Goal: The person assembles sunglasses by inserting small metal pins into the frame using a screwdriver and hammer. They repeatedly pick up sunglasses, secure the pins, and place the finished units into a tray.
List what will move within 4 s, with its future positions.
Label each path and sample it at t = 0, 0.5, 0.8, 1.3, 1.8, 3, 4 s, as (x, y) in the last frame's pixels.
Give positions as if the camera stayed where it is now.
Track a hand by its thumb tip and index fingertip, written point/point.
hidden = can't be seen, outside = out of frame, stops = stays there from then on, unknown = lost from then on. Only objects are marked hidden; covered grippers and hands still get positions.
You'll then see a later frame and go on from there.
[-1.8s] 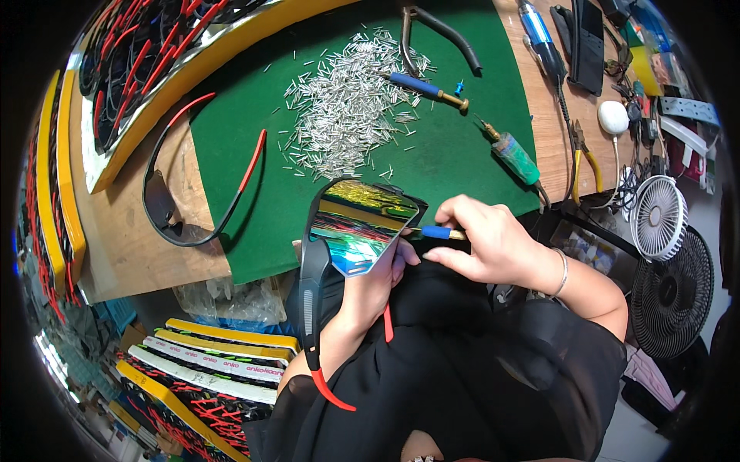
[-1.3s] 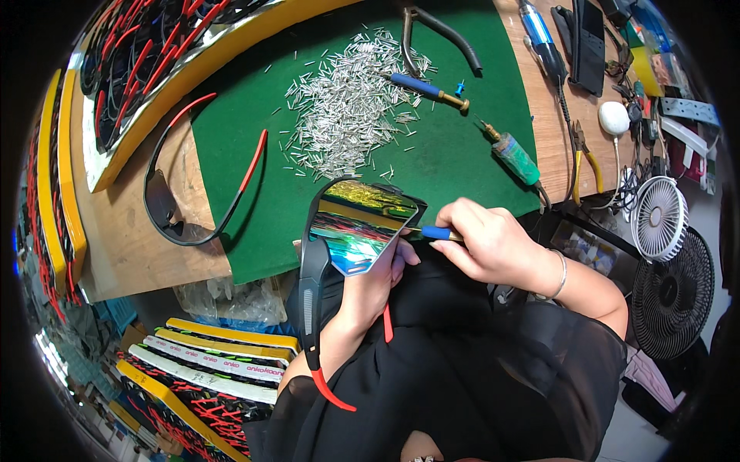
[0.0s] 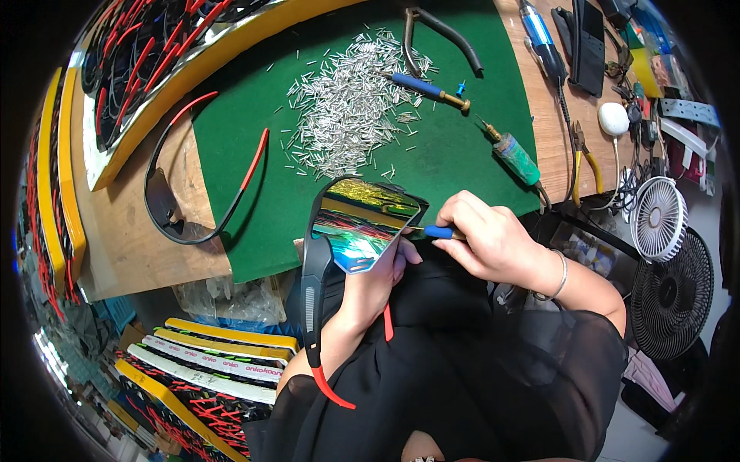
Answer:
black sunglasses with red tips: (358, 224) (362, 225) (366, 224) (365, 225) (365, 224) (406, 245) (365, 211)
blue-handled brass screwdriver: (442, 232) (437, 233) (439, 236) (445, 244) (439, 243) (439, 209) (448, 37)
left hand: (390, 219)/(407, 230) (392, 221)/(408, 230) (394, 223)/(408, 233) (392, 227)/(406, 237) (395, 228)/(409, 237) (399, 237)/(412, 236) (388, 230)/(404, 230)
right hand: (439, 240)/(448, 225) (444, 246)/(450, 228) (445, 248)/(452, 229) (446, 257)/(450, 232) (445, 251)/(448, 237) (420, 241)/(428, 212) (456, 151)/(428, 107)

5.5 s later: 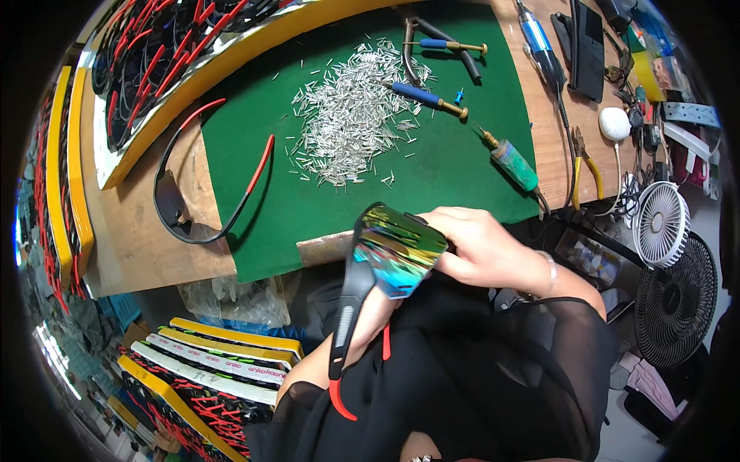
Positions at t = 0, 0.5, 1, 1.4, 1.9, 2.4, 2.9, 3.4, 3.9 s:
black sunglasses with red tips: (393, 249) (306, 237) (332, 248) (308, 232) (306, 203) (318, 205) (320, 202) stops
green corded electric tool: (513, 165) (502, 170) (467, 156) (458, 161) (467, 185) (428, 244) (427, 245) (438, 248) (434, 248)
small metal pin: hidden hidden hidden hidden (409, 166) (383, 235) (383, 235) hidden hidden
left hand: (400, 244)/(419, 269) (361, 235)/(379, 243) (372, 232)/(386, 245) (367, 231)/(382, 246) (360, 227)/(382, 238) (366, 224)/(386, 244) stops
right hand: (425, 249)/(414, 225) (493, 174)/(491, 141) (442, 172)/(432, 141) (443, 178)/(424, 146) (453, 202)/(421, 172) (431, 252)/(405, 232) (430, 255)/(412, 236) (429, 245)/(424, 232) (424, 246)/(421, 235)

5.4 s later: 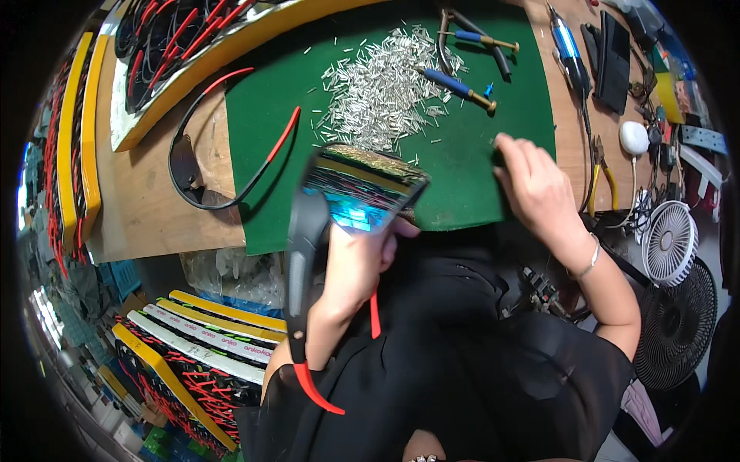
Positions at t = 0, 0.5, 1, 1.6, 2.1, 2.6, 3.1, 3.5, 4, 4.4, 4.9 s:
black sunglasses with red tips: (358, 193) (379, 188) (382, 172) (212, 208) (138, 173) (153, 88) (137, 91) hidden hidden hidden hidden
black sunglasses with red tips: hidden hidden hidden (199, 180) (141, 188) (154, 83) (150, 80) hidden hidden hidden hidden
yellow-edged foam tray of sunglasses: (202, 40) (202, 40) (202, 40) (202, 40) (202, 40) (202, 40) (202, 40) (181, 22) (183, 14) (249, 7) (326, 1)
left hand: (386, 203)/(404, 219) (409, 229)/(414, 207) (399, 228)/(404, 198) (181, 203)/(188, 196) (131, 169)/(119, 157) (137, 89)/(128, 92) (129, 155)/(125, 157) (139, 114)/(157, 139) (127, 119)/(143, 108) (203, 228)/(226, 196) (150, 114)/(170, 93)
right hand: (497, 179)/(491, 150) (416, 195)/(412, 185) (406, 184)/(406, 187) (413, 192)/(406, 184) (429, 186)/(423, 182) (402, 188)/(398, 183) (399, 162)/(398, 158) (251, 75)/(257, 83) (234, 21)/(241, 40) (347, 5)/(325, 25) (604, 30)/(534, 11)

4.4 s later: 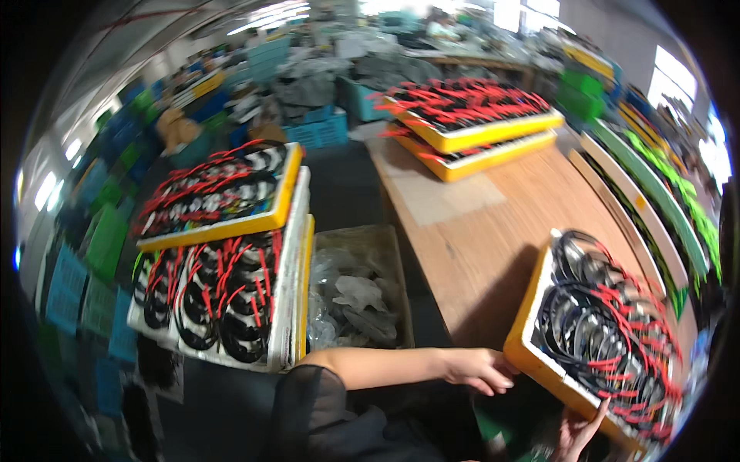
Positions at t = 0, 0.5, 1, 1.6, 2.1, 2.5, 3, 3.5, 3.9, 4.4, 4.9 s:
yellow-edged foam tray of sunglasses: (601, 341) (585, 378) (584, 408) (572, 429) (530, 329) (260, 318) (158, 327) (193, 303) (187, 302) (187, 309) (182, 309)
left hand: (512, 377)/(514, 375) (538, 271)/(545, 280) (541, 277)/(545, 284) (558, 290)/(564, 294) (383, 271)/(404, 256) (157, 354)/(160, 339) (149, 385)/(151, 364) (183, 355)/(185, 336) (182, 353)/(186, 340) (184, 346)/(182, 349) (184, 344)/(171, 351)
right hand: (606, 401)/(594, 389) outside/(619, 451) unknown

